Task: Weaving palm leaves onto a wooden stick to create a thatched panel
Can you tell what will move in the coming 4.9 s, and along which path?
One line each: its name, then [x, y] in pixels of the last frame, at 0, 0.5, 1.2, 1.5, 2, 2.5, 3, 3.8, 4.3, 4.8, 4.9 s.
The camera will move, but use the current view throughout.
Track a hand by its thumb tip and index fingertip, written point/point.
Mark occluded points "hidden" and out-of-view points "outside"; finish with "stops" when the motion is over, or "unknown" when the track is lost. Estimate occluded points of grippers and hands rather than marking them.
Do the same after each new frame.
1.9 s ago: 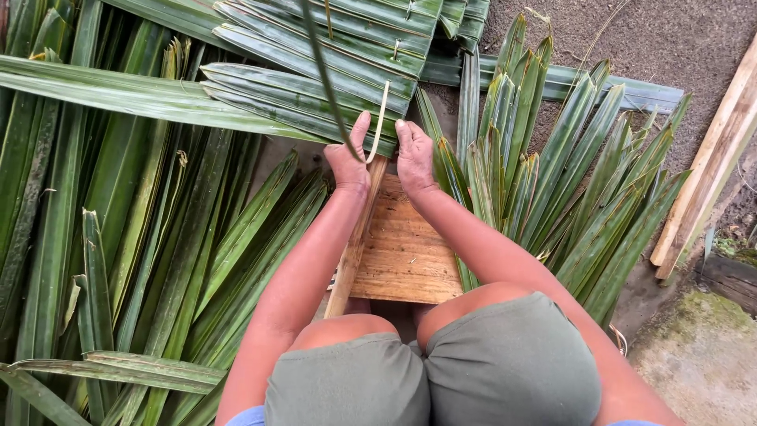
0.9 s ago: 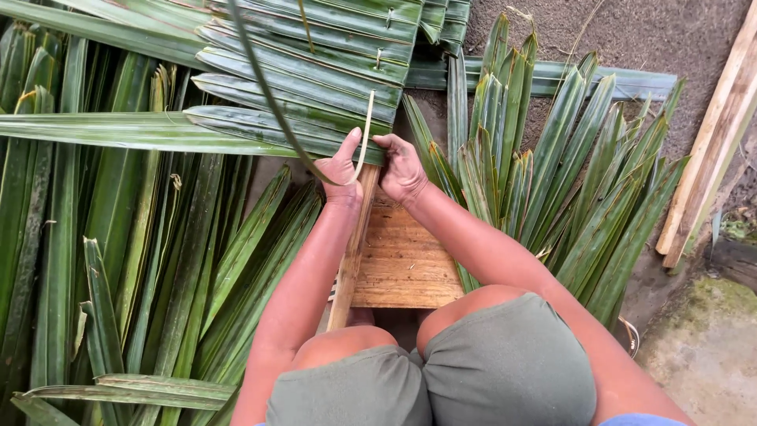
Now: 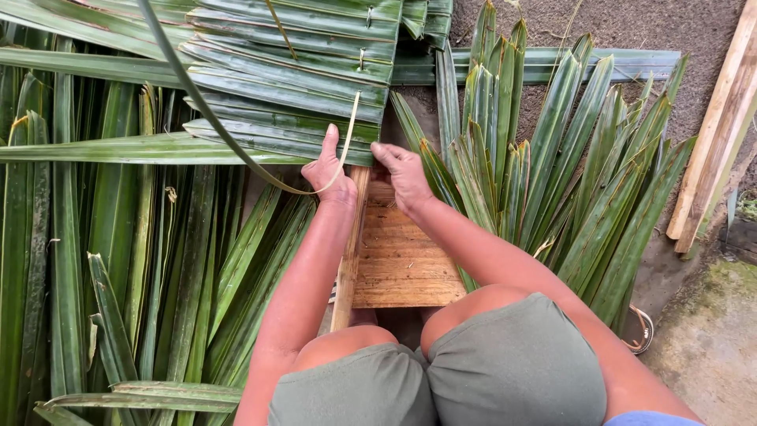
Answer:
thatched palm leaf panel on a wooden stick: [305, 71] [306, 71] [305, 73] [307, 76] [297, 86] [299, 84] [295, 77] stops
left hand: [340, 106]/[331, 138] [341, 107]/[338, 135] [348, 116]/[341, 141] [350, 125]/[331, 131] [338, 131]/[327, 141] [339, 141]/[330, 146] [318, 143]/[322, 156] [333, 130]/[336, 144] [342, 130]/[334, 135] [332, 131]/[333, 143] [333, 129]/[337, 131]
right hand: [374, 146]/[370, 145] [373, 137]/[370, 138] [370, 162]/[371, 160] [370, 118]/[371, 123] [356, 121]/[358, 114] [352, 131]/[359, 124] [348, 128]/[356, 119] [349, 129]/[357, 119] [347, 130]/[353, 118] [379, 93]/[376, 76] [339, 67]/[330, 45]

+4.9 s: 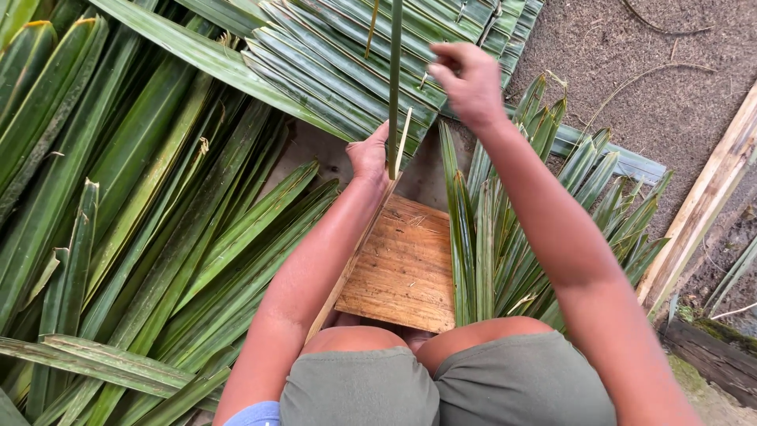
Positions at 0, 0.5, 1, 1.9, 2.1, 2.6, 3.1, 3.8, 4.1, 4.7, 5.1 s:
thatched palm leaf panel on a wooden stick: [373, 64] [370, 71] [370, 69] [369, 67] [366, 68] [371, 60] [386, 60] [402, 55] [402, 54] [397, 54] [388, 58]
long thin stitching strip: [394, 89] [402, 87] [488, 61] [341, 280] [333, 281] [359, 255] [400, 149] [293, 143] [377, 156] [374, 155] [378, 144]
left hand: [392, 121]/[391, 125] [389, 121]/[374, 133] [396, 120]/[380, 127] [398, 122]/[383, 129] [396, 122]/[384, 130] [396, 123]/[382, 127] [411, 114]/[394, 120] [429, 104]/[409, 128] [429, 103]/[404, 133] [422, 104]/[393, 133] [420, 108]/[381, 131]
right hand: [433, 67]/[432, 46] [366, 56]/[367, 52] [417, 104]/[423, 104] [405, 117]/[411, 120] [400, 122]/[407, 125] [400, 120]/[406, 119] [410, 136]/[420, 123] [417, 131]/[416, 144] [421, 127]/[423, 139] [415, 133]/[416, 141] [408, 138]/[409, 145]

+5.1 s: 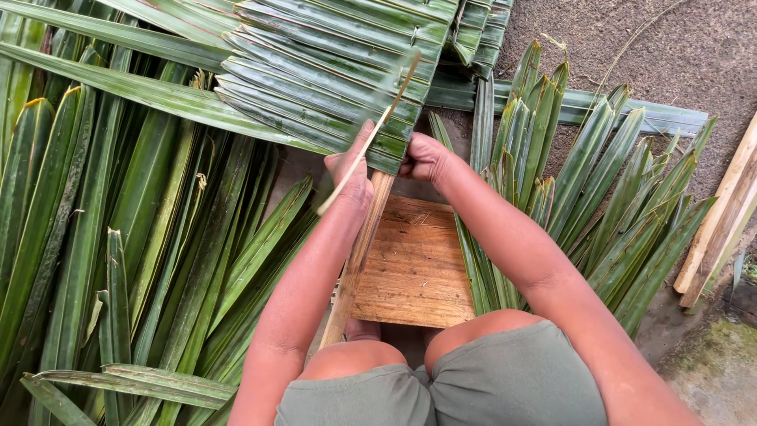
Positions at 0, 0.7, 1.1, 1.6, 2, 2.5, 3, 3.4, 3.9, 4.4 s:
thatched palm leaf panel on a wooden stick: [343, 73] [379, 34] [373, 35] [325, 50] [326, 59] [340, 55] [347, 57] [352, 71] [343, 66] [353, 57]
long thin stitching strip: [361, 154] [379, 173] [369, 182] [353, 135] [337, 90] [400, 108] [395, 106] [371, 79] [306, 185] [396, 98]
left hand: [383, 116]/[356, 143] [383, 153]/[378, 170] [383, 153]/[376, 178] [358, 128]/[353, 129] [336, 126]/[334, 156] [342, 121]/[332, 130] [346, 125]/[337, 136] [384, 141]/[382, 154] [381, 122]/[367, 128] [385, 132]/[375, 151]
right hand: [393, 141]/[394, 148] [388, 175]/[389, 170] [381, 202]/[375, 197] unknown

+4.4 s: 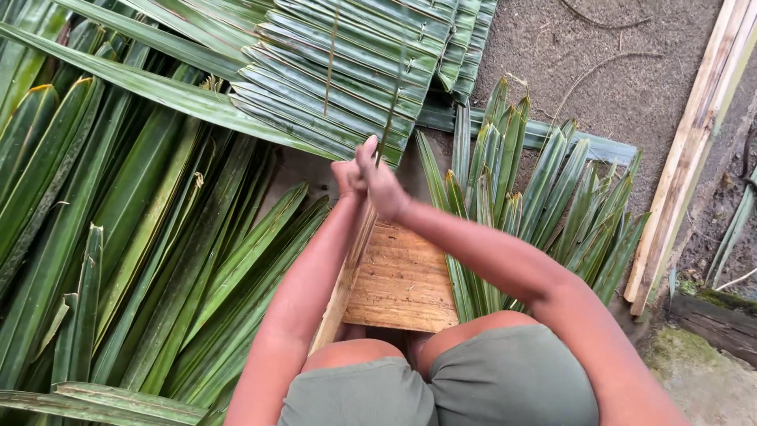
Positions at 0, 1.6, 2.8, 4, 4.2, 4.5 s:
thatched palm leaf panel on a wooden stick: [349, 69] [384, 28] stops
long thin stitching strip: [393, 106] [375, 64] stops
pair of long green palm leaves: hidden [470, 223] [545, 209] [577, 182] stops
left hand: [374, 143]/[362, 161] [457, 104]/[439, 107] [541, 137]/[583, 108] [589, 164]/[586, 136] [583, 160]/[594, 140] [592, 159]/[600, 138]
right hand: [356, 159]/[362, 193] [498, 273]/[515, 262] [511, 244]/[512, 246] [559, 213]/[569, 210] [562, 213]/[571, 206] [564, 210]/[573, 204]

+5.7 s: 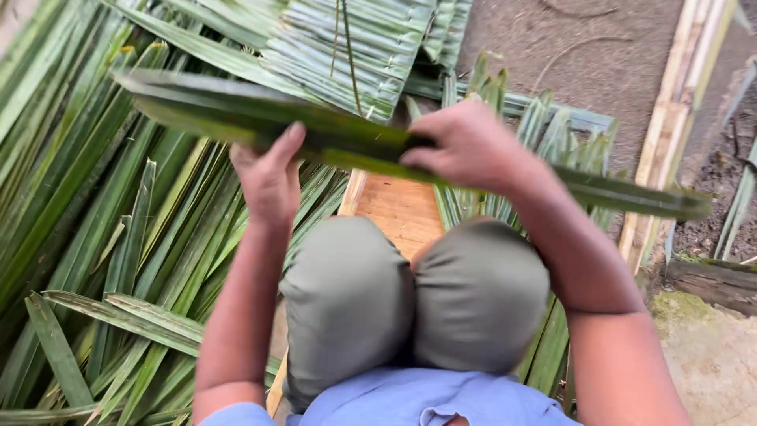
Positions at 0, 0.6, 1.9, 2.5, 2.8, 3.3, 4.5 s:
pair of long green palm leaves: [367, 142] [360, 157] [364, 164] [365, 165] [366, 165] [370, 167] [381, 169]
left hand: [307, 131]/[283, 116] [314, 127]/[304, 127] [357, 145]/[350, 148] [358, 150]/[350, 152] [366, 147]/[356, 150] [369, 153]/[358, 150] [377, 155]/[364, 154]
right hand: [411, 164]/[416, 156] [384, 167]/[389, 162] [381, 169]/[382, 160] [387, 169]/[390, 166] [388, 169]/[391, 165] [388, 169]/[388, 162] [387, 168]/[399, 169]

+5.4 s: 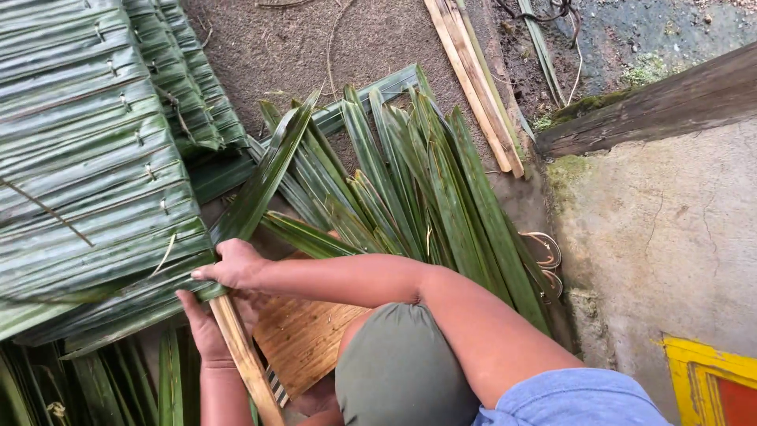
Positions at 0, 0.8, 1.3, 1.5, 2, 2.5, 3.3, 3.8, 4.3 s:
thatched palm leaf panel on a wooden stick: [83, 166] [81, 162] [83, 166] [81, 165] [84, 168] [91, 159] [85, 147] [93, 141] [94, 139]
pair of long green palm leaves: [195, 278] [160, 305] [146, 322] [146, 320] [148, 320] [152, 312] [142, 314] [147, 306] [150, 303]
left hand: [179, 295]/[222, 274] [128, 341]/[149, 317] [196, 280]/[198, 285] [198, 282]/[204, 281] [199, 281]/[202, 282] [197, 276]/[206, 275] [196, 272]/[197, 273] stops
right hand: [201, 278]/[209, 272] [206, 275]/[221, 269] [214, 278]/[227, 270] [217, 279]/[230, 270] [216, 275]/[225, 266] [216, 269]/[225, 268] [206, 250]/[210, 241] [203, 245]/[223, 232] [198, 234]/[224, 216]

